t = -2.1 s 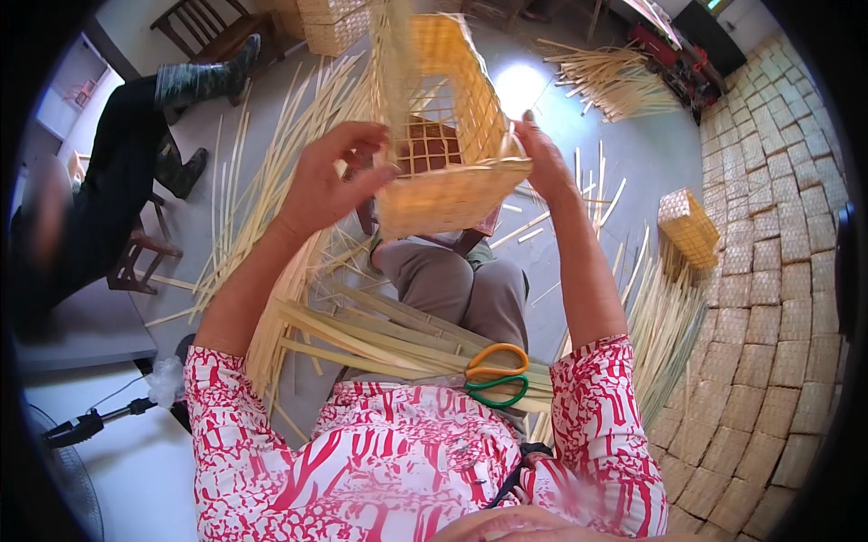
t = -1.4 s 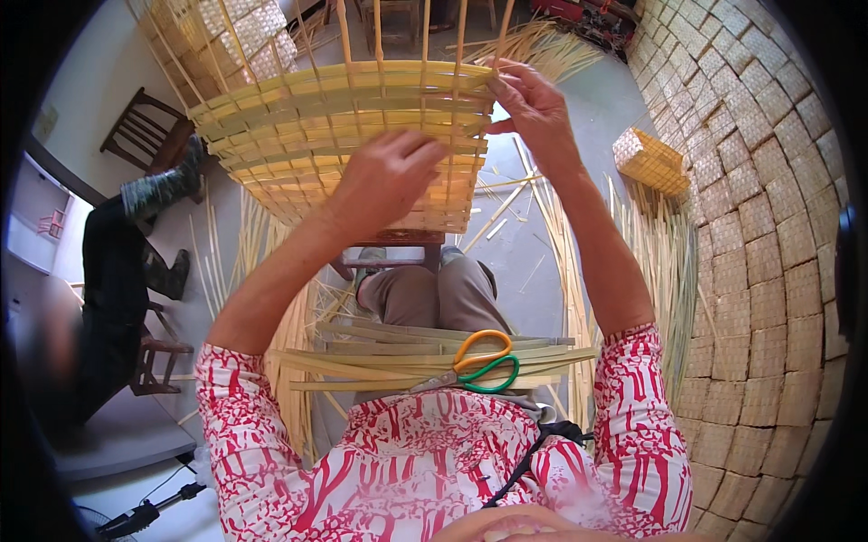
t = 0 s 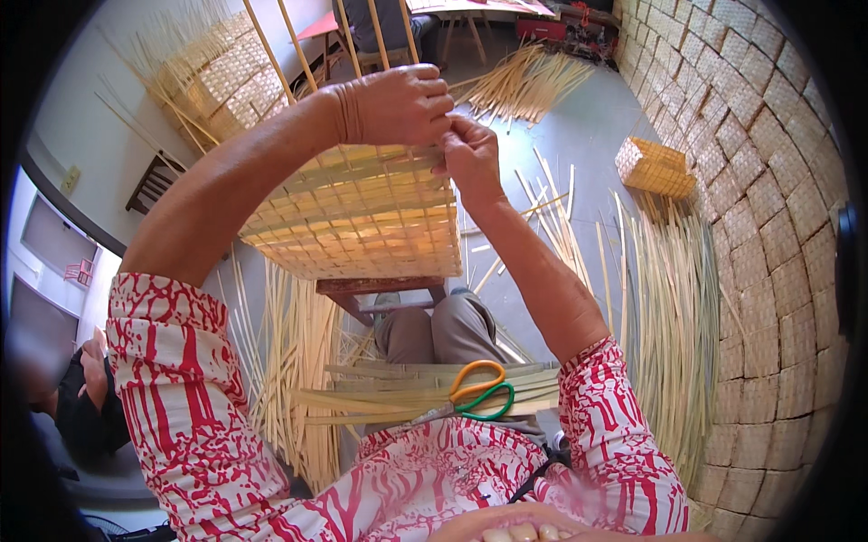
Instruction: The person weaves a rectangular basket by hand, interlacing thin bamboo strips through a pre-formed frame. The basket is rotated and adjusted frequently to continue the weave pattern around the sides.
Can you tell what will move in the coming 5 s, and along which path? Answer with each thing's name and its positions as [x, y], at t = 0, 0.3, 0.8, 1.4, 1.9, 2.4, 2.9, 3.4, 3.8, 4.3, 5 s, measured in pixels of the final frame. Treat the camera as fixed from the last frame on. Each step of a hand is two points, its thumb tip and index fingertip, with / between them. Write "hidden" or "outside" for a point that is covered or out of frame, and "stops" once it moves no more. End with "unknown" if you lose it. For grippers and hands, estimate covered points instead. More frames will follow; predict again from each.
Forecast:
rectangular woven bamboo basket: [355, 203] [375, 225] [369, 196] [334, 218] [325, 225] [325, 234] [316, 226] [317, 223] [318, 225] [297, 243] [328, 225]
left hand: [427, 121]/[425, 118] [423, 131]/[442, 125] [455, 126]/[462, 116] [372, 172]/[373, 171] [362, 175]/[366, 176] [376, 168]/[371, 168] [377, 197]/[388, 180] [392, 154]/[397, 162] [381, 146]/[373, 148] [342, 199]/[340, 179] [376, 131]/[377, 137]
right hand: [441, 129]/[425, 130] [456, 128]/[450, 118] [475, 112]/[468, 107] [436, 114]/[426, 117] [400, 147]/[388, 141] [402, 157]/[391, 153] [411, 165]/[409, 152] [411, 144]/[422, 143] [417, 137]/[427, 140] [392, 162]/[398, 157] [405, 149]/[406, 149]

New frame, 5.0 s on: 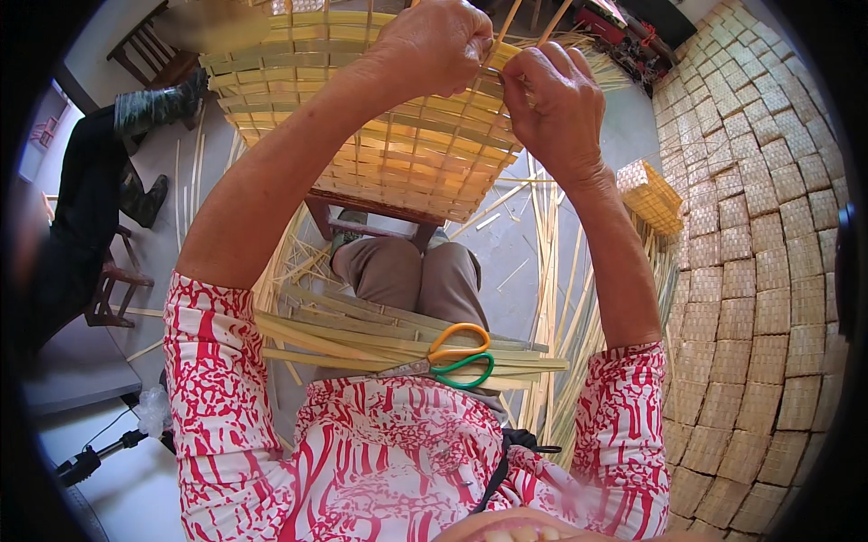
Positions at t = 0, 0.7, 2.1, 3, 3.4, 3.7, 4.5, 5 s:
rectangular woven bamboo basket: [373, 115] [374, 122] [382, 104] [379, 109] [387, 95] [374, 98] [407, 116] [405, 116]
left hand: [487, 40]/[478, 46] [482, 41]/[478, 58] [490, 59]/[493, 68] [499, 40]/[501, 51] [506, 61]/[502, 55] [500, 58]/[492, 60] [489, 56]/[488, 47] [539, 110]/[556, 105]
right hand: [512, 76]/[518, 77] [499, 72]/[506, 64] [523, 53]/[505, 41] [560, 104]/[557, 92] [566, 125]/[558, 114] [556, 115]/[547, 111] [551, 115]/[542, 111] [550, 121]/[543, 115]

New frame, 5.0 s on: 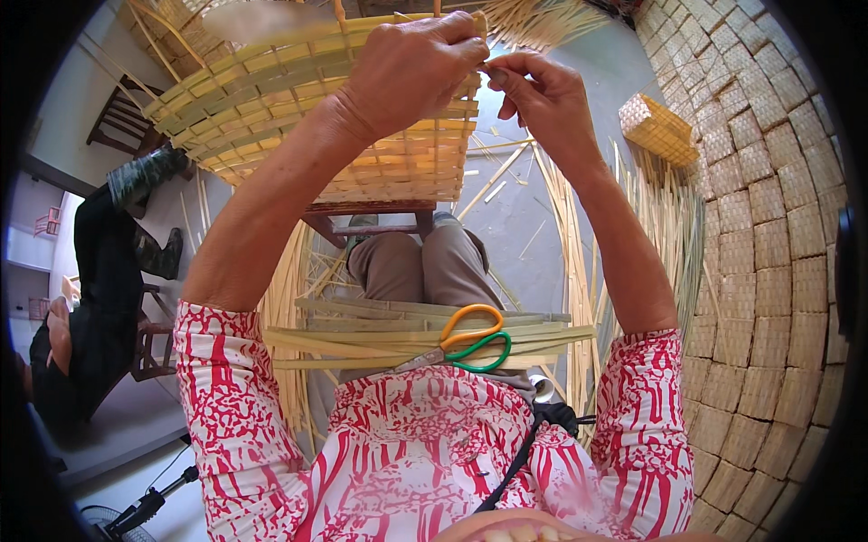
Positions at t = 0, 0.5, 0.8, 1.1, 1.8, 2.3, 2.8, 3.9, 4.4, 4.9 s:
rectangular woven bamboo basket: [339, 119] [327, 107] [322, 106] [328, 109] [314, 114] [311, 128] [300, 130] [340, 116] [339, 112] [334, 112]
left hand: [472, 65]/[486, 54] [486, 55]/[482, 50] [469, 55]/[469, 48] [458, 44]/[461, 39] [448, 50]/[453, 48] [503, 45]/[501, 42] [462, 60]/[463, 52] [434, 44]/[441, 31] [415, 30]/[427, 1] [321, 118]/[323, 110]
right hand: [493, 73]/[485, 70] [493, 96]/[484, 65] [500, 93]/[482, 61] [492, 92]/[476, 75] [492, 98]/[478, 77] [520, 106]/[502, 89] [495, 74]/[492, 47] [467, 57]/[458, 32] [462, 56]/[453, 39] [501, 58]/[501, 40]

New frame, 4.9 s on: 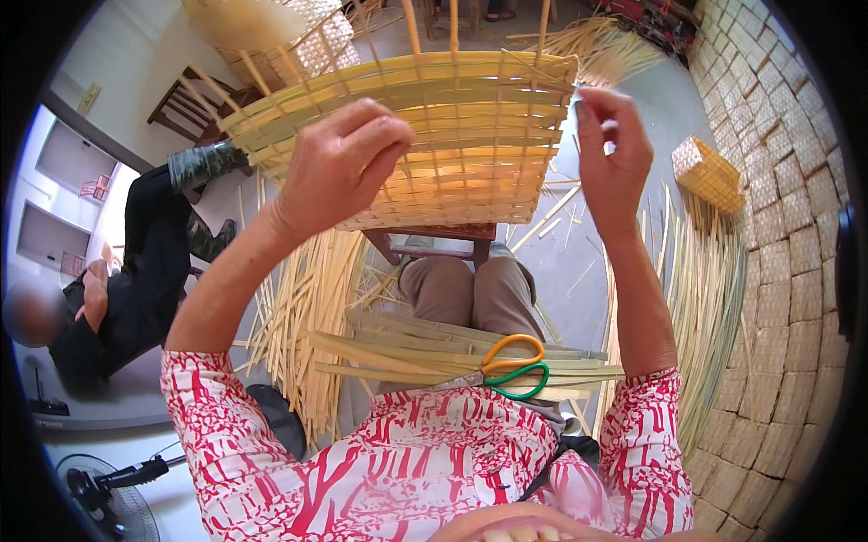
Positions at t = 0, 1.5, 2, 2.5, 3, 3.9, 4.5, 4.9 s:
rectangular woven bamboo basket: [414, 138] [420, 140] [426, 135] [426, 136] [399, 154] [393, 145] stops
left hand: [403, 143]/[407, 135] [446, 49]/[446, 45] [475, 83]/[476, 71] [463, 89]/[458, 90] [363, 111]/[363, 109] [363, 107]/[356, 102] [380, 128]/[380, 115] [375, 121]/[369, 112]
right hand: [569, 105]/[570, 87] [475, 48]/[478, 61] [483, 41]/[484, 56] [481, 55]/[480, 59] [419, 49]/[434, 55] [388, 78]/[369, 78] [402, 91]/[403, 85] [406, 95]/[407, 84]

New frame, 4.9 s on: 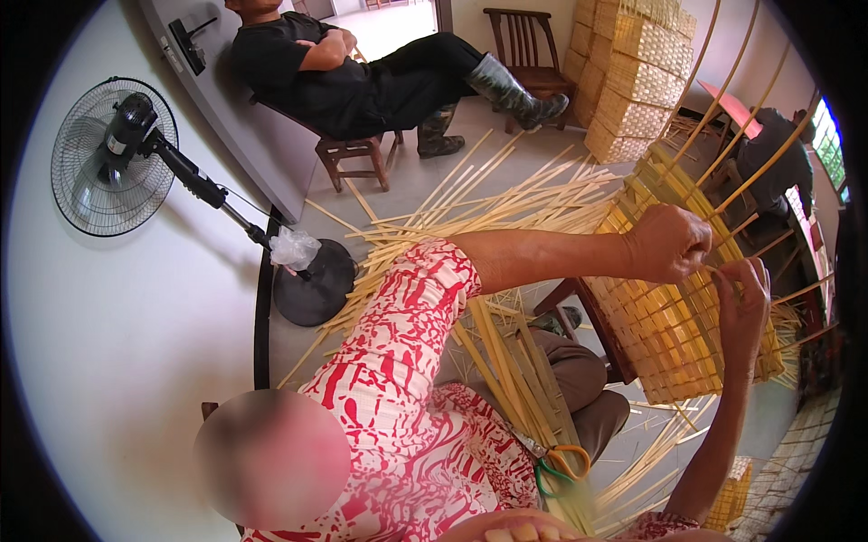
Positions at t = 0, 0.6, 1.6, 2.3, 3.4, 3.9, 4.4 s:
rectangular woven bamboo basket: [685, 285] [684, 281] [686, 292] [685, 290] [689, 287] [686, 303] [688, 306]
left hand: [694, 264]/[696, 254] [706, 224]/[712, 207] [720, 229]/[716, 225] [717, 229]/[716, 227] [725, 235]/[723, 240] [728, 244]/[717, 252] [729, 242]/[723, 254]
right hand: [721, 276]/[728, 273] [719, 264]/[728, 266] [727, 268]/[733, 265] [736, 272]/[760, 258] [747, 244]/[755, 239] [744, 260]/[740, 251] [742, 253]/[738, 246]

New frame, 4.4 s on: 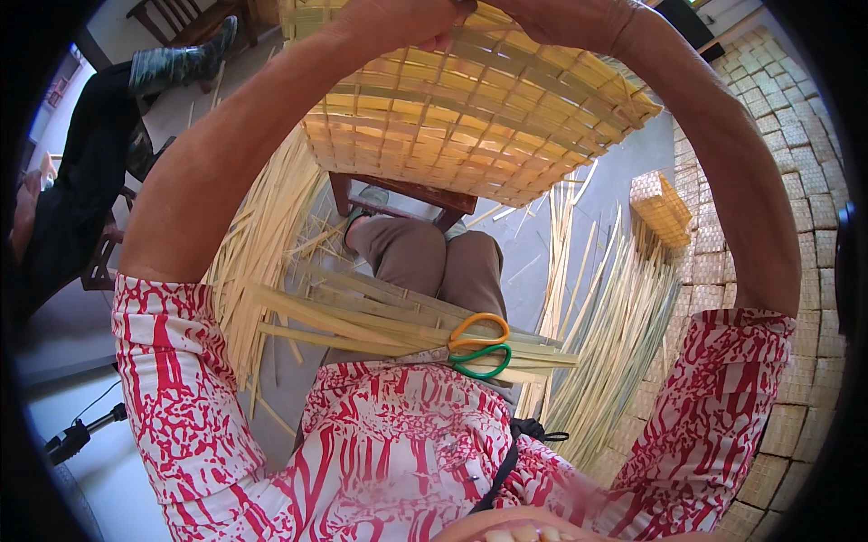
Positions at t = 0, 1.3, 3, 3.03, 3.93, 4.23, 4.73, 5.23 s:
rectangular woven bamboo basket: [454, 102] [432, 86] [448, 85] [449, 86] [449, 92] [458, 88] [463, 89] [467, 92]
left hand: outside/[457, 16] [468, 10]/[468, 9] [486, 6]/outside [484, 6]/outside [475, 14]/[453, 3] [479, 8]/outside [476, 8]/outside [468, 15]/[462, 1]
right hand: outside [519, 18]/[507, 4] [532, 22]/[532, 3] [540, 19]/outside [517, 16]/[529, 27] [522, 14]/[536, 28] [525, 17]/[539, 32] [527, 22]/[539, 34]

